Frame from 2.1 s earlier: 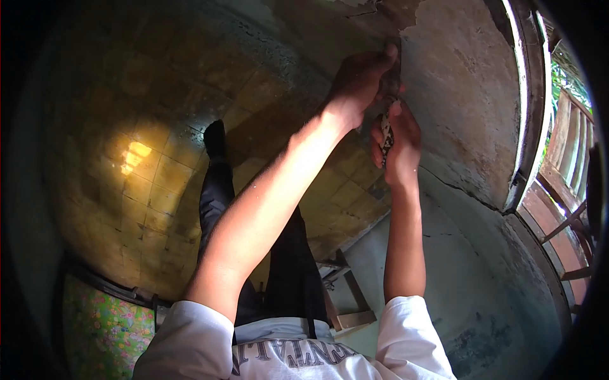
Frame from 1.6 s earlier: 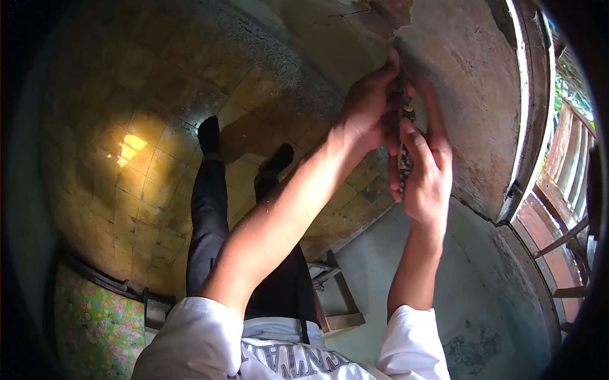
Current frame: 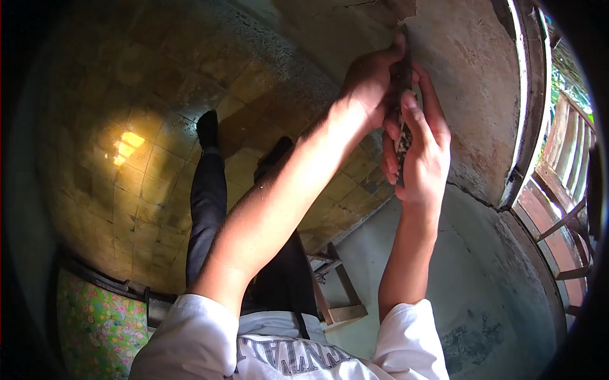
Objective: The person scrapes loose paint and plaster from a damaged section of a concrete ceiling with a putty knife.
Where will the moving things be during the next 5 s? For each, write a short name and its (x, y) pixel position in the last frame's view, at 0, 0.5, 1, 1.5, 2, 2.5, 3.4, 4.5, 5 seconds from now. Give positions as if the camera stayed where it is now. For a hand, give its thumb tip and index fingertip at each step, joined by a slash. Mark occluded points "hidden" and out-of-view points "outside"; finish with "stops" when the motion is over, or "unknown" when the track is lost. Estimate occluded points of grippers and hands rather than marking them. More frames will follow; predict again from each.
putty knife with patterned handle: (404, 100) (404, 103) (397, 100) (404, 102) (399, 94) (399, 114) (397, 90) stops
left hand: (393, 35)/(404, 73) (397, 35)/(410, 70) (389, 37)/(400, 69) (388, 33)/(403, 64) (385, 33)/(398, 62) (395, 50)/(404, 77) (379, 37)/(396, 62) (391, 39)/(404, 67) (389, 42)/(401, 68)
right hand: (413, 93)/(411, 69) (414, 95)/(411, 69) (408, 96)/(405, 73) (414, 94)/(411, 69) (407, 92)/(403, 66) (407, 121)/(409, 82) (415, 83)/(404, 66) (404, 83)/(402, 60) (405, 86)/(402, 63)

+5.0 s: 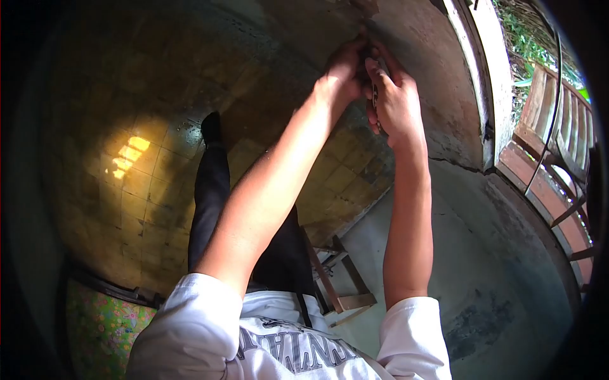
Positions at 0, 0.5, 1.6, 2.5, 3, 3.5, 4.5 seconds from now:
putty knife with patterned handle: (372, 74) (372, 82) (364, 78) (365, 80) (362, 77) (364, 79) (355, 77)
left hand: (363, 36)/(374, 55) (362, 37)/(373, 59) (354, 33)/(364, 51) (362, 38)/(367, 57) (362, 36)/(365, 53) (364, 39)/(365, 53) (351, 36)/(356, 53)
right hand: (373, 65)/(372, 50) (376, 71)/(374, 57) (371, 66)/(368, 52) (369, 75)/(371, 59) (366, 72)/(366, 56) (372, 77)/(369, 62) (357, 73)/(359, 55)

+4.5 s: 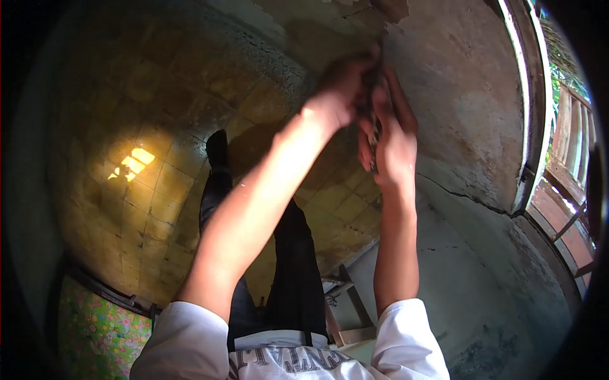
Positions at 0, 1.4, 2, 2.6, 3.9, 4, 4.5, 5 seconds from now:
putty knife with patterned handle: (375, 100) (382, 97) (381, 85) (378, 87) (391, 89) (397, 90) (388, 91) (386, 91)
left hand: (371, 47)/(378, 70) (380, 49)/(385, 68) (382, 49)/(382, 62) (379, 54)/(380, 70) (384, 52)/(389, 70) (387, 51)/(397, 72) (378, 45)/(386, 66) (380, 50)/(386, 72)
right hand: (379, 95)/(381, 72) (385, 94)/(386, 75) (381, 90)/(384, 69) (379, 92)/(382, 74) (388, 95)/(395, 82) (394, 95)/(400, 78) (382, 84)/(389, 71) (387, 85)/(393, 72)

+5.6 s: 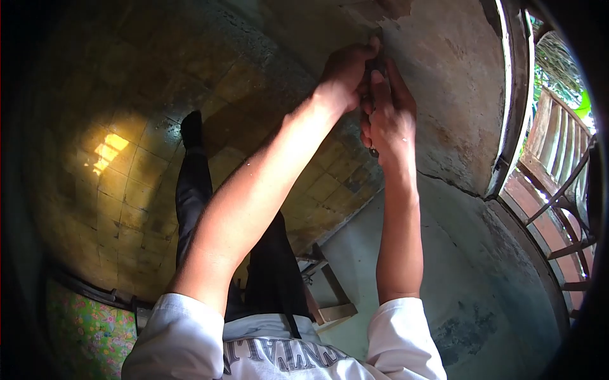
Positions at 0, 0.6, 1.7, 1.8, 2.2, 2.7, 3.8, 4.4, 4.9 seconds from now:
putty knife with patterned handle: (376, 81) (347, 91) (374, 99) (384, 101) (381, 87) (374, 66) (385, 92) (381, 89) (385, 85)
left hand: (375, 41)/(379, 56) (352, 50)/(351, 69) (376, 52)/(379, 61) (379, 50)/(384, 59) (396, 70)/(376, 39) (382, 47)/(365, 22) (394, 66)/(381, 40) (391, 61)/(379, 36) (392, 58)/(378, 35)
right hand: (379, 76)/(381, 61) (350, 93)/(352, 72) (374, 110)/(362, 104) (387, 109)/(373, 104) (381, 100)/(364, 103) (370, 74)/(352, 78) (378, 91)/(361, 101) (374, 92)/(357, 99) (381, 86)/(364, 97)

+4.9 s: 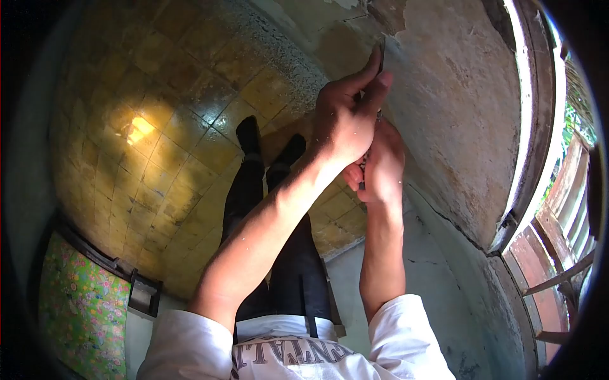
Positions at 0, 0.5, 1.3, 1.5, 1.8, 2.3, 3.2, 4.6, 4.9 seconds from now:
putty knife with patterned handle: (378, 114) (382, 124) (376, 116) (372, 112) (370, 111) (357, 92) (355, 88) (354, 94) (342, 79)
left hand: (389, 82)/(378, 54) (396, 85)/(385, 58) (387, 91)/(378, 61) (386, 91)/(376, 59) (387, 95)/(381, 60) (372, 84)/(367, 56) (367, 79)/(364, 51) (358, 66)/(362, 83) (347, 44)/(349, 65)
right hand: (373, 115)/(352, 125) (377, 123)/(357, 132) (373, 118)/(351, 134) (365, 116)/(345, 125) (361, 112)/(339, 119) (335, 109)/(336, 102) (323, 107)/(336, 93) (332, 102)/(331, 116) (322, 86)/(324, 95)

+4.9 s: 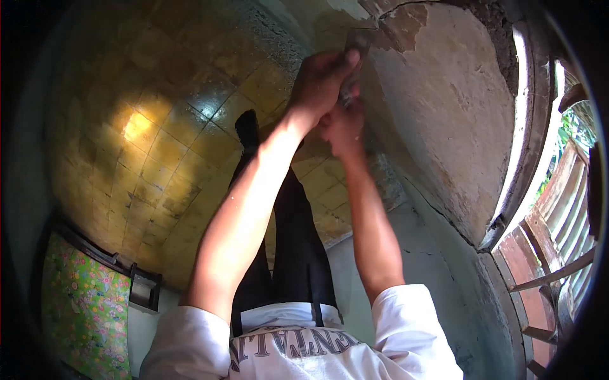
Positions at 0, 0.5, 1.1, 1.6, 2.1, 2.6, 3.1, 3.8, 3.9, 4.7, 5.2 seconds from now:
putty knife with patterned handle: (348, 87) (358, 98) (361, 98) (361, 96) (364, 102) (361, 98) (361, 101) (368, 107) (365, 103) (367, 116) (362, 113)
left hand: (355, 55)/(356, 75) (367, 63)/(366, 83) (370, 59)/(368, 83) (369, 62)/(368, 84) (373, 64)/(371, 87) (369, 64)/(367, 85) (372, 61)/(369, 84) (377, 65)/(375, 90) (374, 61)/(372, 87) (369, 57)/(376, 86) (369, 58)/(373, 86)
right hand: (328, 92)/(330, 101) (338, 98)/(335, 111) (341, 96)/(348, 94) (341, 93)/(336, 104) (339, 100)/(343, 107) (341, 99)/(341, 111) (343, 102)/(341, 117) (348, 106)/(348, 124) (345, 102)/(343, 120) (368, 119)/(356, 129) (372, 110)/(353, 131)

